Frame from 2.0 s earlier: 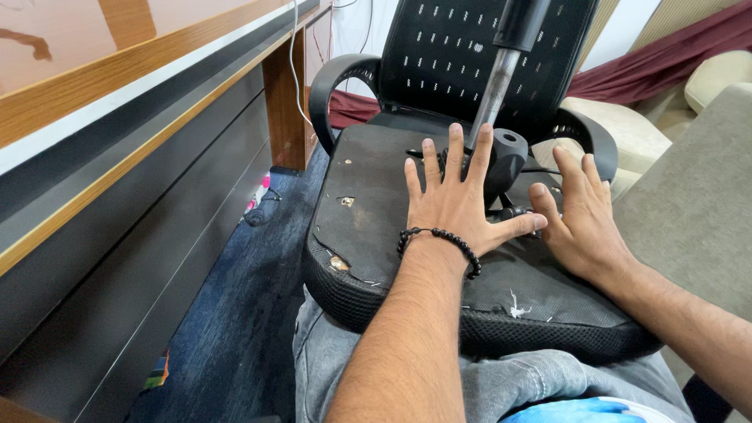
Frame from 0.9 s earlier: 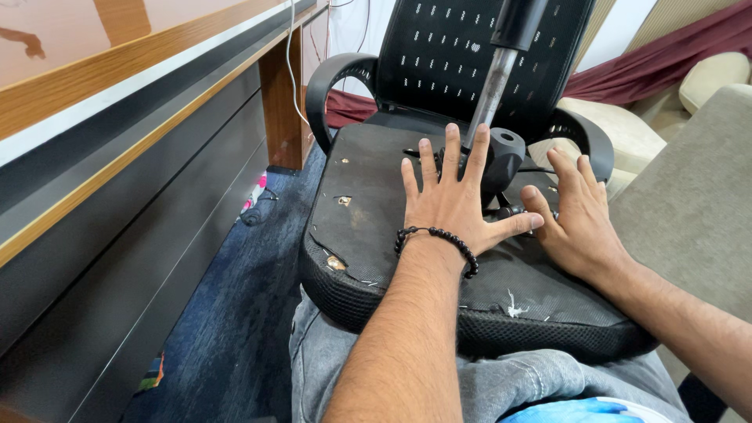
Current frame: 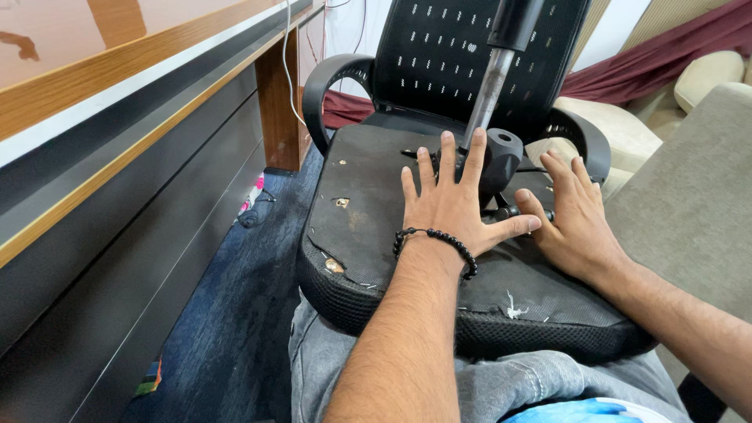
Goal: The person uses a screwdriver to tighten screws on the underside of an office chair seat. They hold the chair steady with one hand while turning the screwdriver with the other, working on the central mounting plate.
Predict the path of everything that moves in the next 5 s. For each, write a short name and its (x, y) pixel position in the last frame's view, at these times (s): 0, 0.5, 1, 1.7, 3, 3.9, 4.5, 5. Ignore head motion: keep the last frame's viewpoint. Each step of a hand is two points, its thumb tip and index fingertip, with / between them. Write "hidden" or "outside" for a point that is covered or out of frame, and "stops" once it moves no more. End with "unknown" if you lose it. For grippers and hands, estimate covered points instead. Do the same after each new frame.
red and black screwdriver: (508, 213) (508, 213) (507, 210) (626, 155) (615, 167) (585, 145) (573, 152) (569, 154)
left hand: (540, 231)/(480, 129) (538, 233)/(478, 129) (521, 246)/(448, 183) (458, 178)/(449, 204) (539, 230)/(541, 216) (535, 213)/(532, 217) (533, 213)/(533, 216) (530, 218)/(530, 220)
right hand: (523, 198)/(548, 157) (521, 198)/(549, 156) (511, 218)/(517, 203) (680, 146)/(652, 133) (650, 153)/(642, 146) (669, 94)/(600, 167) (631, 75)/(628, 75) (607, 79)/(600, 126)

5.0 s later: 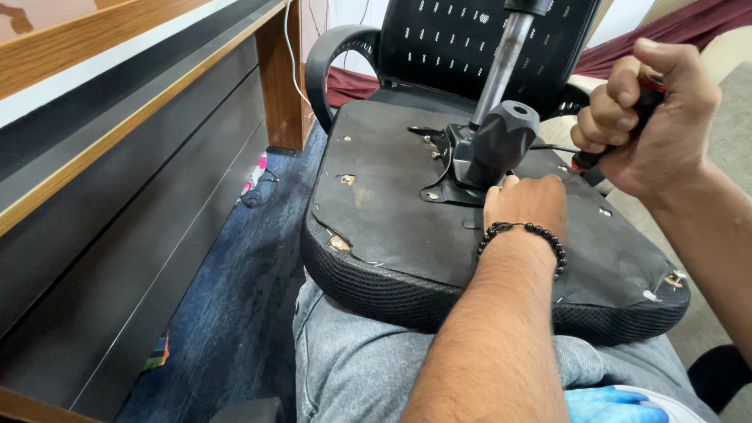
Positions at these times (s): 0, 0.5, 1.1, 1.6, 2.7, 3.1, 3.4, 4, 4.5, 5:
red and black screwdriver: (609, 132) (627, 138) (611, 133) (625, 130) (619, 139) (611, 132) (612, 128) (606, 127) (606, 126) (614, 132)
left hand: (548, 203)/(547, 205) (552, 198)/(551, 207) (564, 197)/(549, 199) stops
right hand: (651, 50)/(637, 103) (679, 58)/(664, 117) (701, 71)/(633, 98) (707, 56)/(653, 117) (699, 80)/(645, 109) (687, 54)/(625, 92) (702, 64)/(614, 94) (691, 72)/(606, 113) (689, 74)/(606, 118) (716, 73)/(617, 147)

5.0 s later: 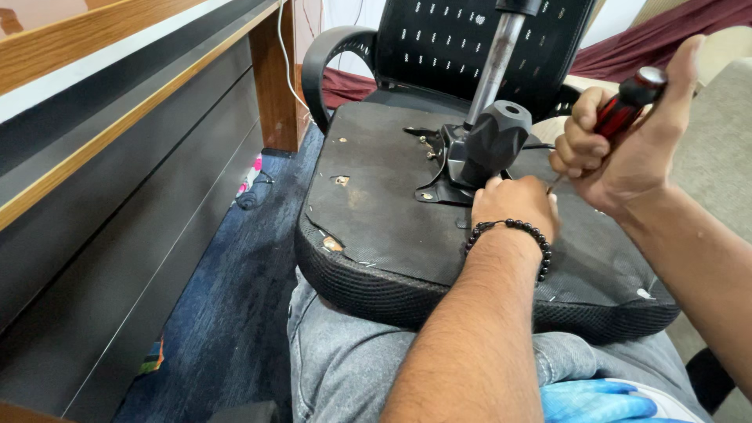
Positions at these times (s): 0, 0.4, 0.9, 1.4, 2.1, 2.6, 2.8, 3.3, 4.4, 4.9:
red and black screwdriver: (603, 130) (615, 130) (618, 131) (623, 131) (591, 125) (604, 129) (606, 128) (613, 128) (614, 137) (603, 130)
left hand: (556, 198)/(541, 205) (555, 203)/(537, 207) (555, 201)/(538, 207) (554, 201)/(538, 203) (558, 202)/(538, 207) (561, 193)/(547, 199) (561, 195)/(548, 198) (558, 200)/(545, 201) (571, 204)/(560, 191) (552, 199)/(546, 199)
right hand: (700, 71)/(606, 145) (710, 61)/(626, 134) (708, 61)/(633, 128) (718, 71)/(635, 129) (651, 49)/(585, 127) (661, 41)/(621, 135) (650, 43)/(623, 135) (642, 49)/(632, 135) (657, 70)/(664, 81) (668, 43)/(660, 56)

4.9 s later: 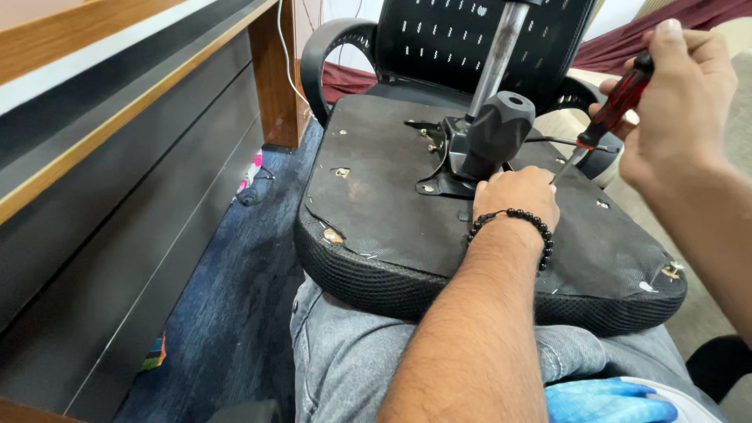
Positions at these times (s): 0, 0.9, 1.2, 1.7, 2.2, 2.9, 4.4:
red and black screwdriver: (604, 120) (603, 118) (623, 124) (621, 119) (618, 120) (614, 122) (604, 132)
right hand: (671, 29)/(662, 43) (677, 45)/(633, 73) (689, 41)/(668, 100) (697, 30)/(659, 102) (713, 19)/(653, 99) (615, 72)/(636, 78) (589, 157)/(576, 148)

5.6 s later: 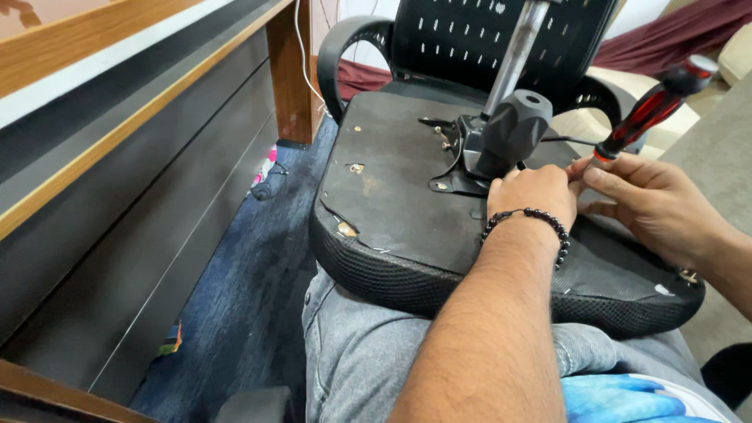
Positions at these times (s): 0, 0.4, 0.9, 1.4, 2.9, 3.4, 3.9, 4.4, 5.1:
red and black screwdriver: (629, 130) (622, 124) (629, 130) (621, 123) (616, 117) (615, 121) (603, 121) (602, 122) (616, 127)
left hand: (585, 183)/(557, 190) (571, 190)/(554, 193) (570, 188)/(554, 190) (559, 194)/(553, 191) (561, 199)/(554, 193) (565, 195)/(556, 191) (570, 207)/(553, 195) (569, 205)/(554, 193) (560, 195)/(553, 196)
right hand: (593, 170)/(568, 171) (589, 168)/(573, 167) (589, 170)/(581, 169) (591, 163)/(572, 171) (585, 165)/(568, 167) (581, 169)/(559, 170) (579, 170)/(558, 172) (577, 171)/(569, 165) (584, 169)/(570, 171)

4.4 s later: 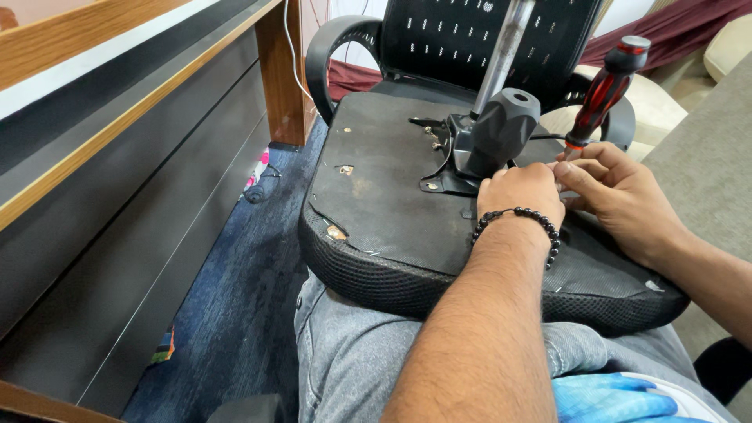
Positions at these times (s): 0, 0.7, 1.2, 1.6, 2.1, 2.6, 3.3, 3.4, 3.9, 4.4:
red and black screwdriver: (590, 119) (604, 123) (600, 126) (595, 118) (619, 121) (611, 118) (610, 116) (609, 114) (608, 115) (617, 113)
left hand: (559, 202)/(545, 190) (550, 192)/(544, 193) (556, 187)/(543, 186) (551, 186)/(542, 185) (556, 184)/(549, 190) (556, 183)/(548, 186) (561, 181)/(545, 188) (563, 181)/(546, 184) (554, 185)/(548, 187) (558, 184)/(550, 191)
right hand: (566, 168)/(559, 162) (573, 166)/(559, 168) (572, 171)/(565, 164) (571, 167)/(553, 167) (578, 160)/(570, 165) (577, 158)/(571, 157) (577, 160)/(572, 161) (580, 161)/(568, 161) (575, 161)/(570, 160) (582, 159)/(568, 165)

